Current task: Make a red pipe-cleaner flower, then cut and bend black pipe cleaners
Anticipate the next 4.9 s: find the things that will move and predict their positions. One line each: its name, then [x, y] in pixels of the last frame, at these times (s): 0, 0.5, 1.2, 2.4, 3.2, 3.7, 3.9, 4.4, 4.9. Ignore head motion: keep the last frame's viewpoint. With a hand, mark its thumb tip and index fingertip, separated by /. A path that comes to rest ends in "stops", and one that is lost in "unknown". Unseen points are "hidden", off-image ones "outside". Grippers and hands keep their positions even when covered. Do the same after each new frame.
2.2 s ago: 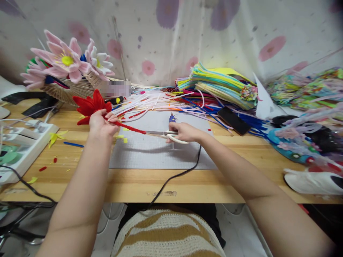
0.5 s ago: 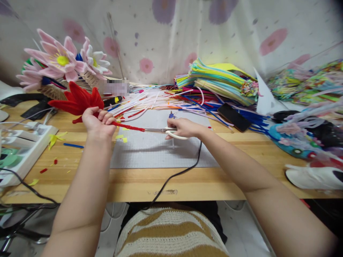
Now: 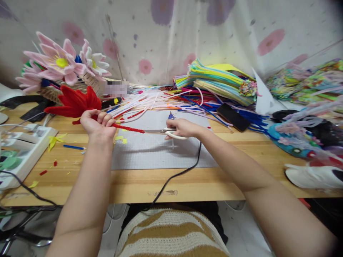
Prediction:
red pipe-cleaner flower: [82, 106] [76, 105] [74, 106] [79, 108] [77, 112] [75, 113] [74, 112] [72, 103] [83, 84]
left hand: [98, 110]/[95, 118] [95, 110]/[91, 120] [94, 111]/[91, 120] [100, 112]/[94, 121] [98, 115]/[92, 124] [97, 116]/[91, 123] [97, 114]/[90, 122] [96, 109]/[89, 118] [104, 98]/[95, 107]

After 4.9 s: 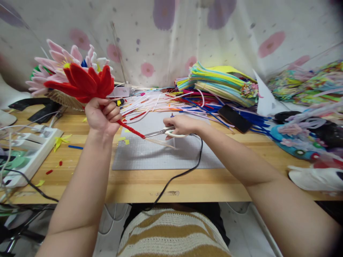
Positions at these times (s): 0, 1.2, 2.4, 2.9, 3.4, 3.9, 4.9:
red pipe-cleaner flower: [90, 88] [84, 140] [85, 135] [79, 136] [78, 114] [120, 110] [126, 118]
white-handled scissors: [166, 131] [190, 120] [147, 129] [146, 129] [145, 139] [149, 134] [149, 134]
left hand: [109, 101]/[100, 109] [91, 130]/[93, 138] [94, 127]/[96, 133] [86, 126]/[90, 134] [95, 116]/[90, 124] [127, 115]/[131, 115] [125, 118]/[139, 127]
right hand: [167, 139]/[171, 130] [180, 120]/[188, 118] [138, 129]/[148, 129] [138, 127]/[148, 128] [145, 141]/[146, 132] [141, 142]/[138, 142] [147, 142]/[149, 147]

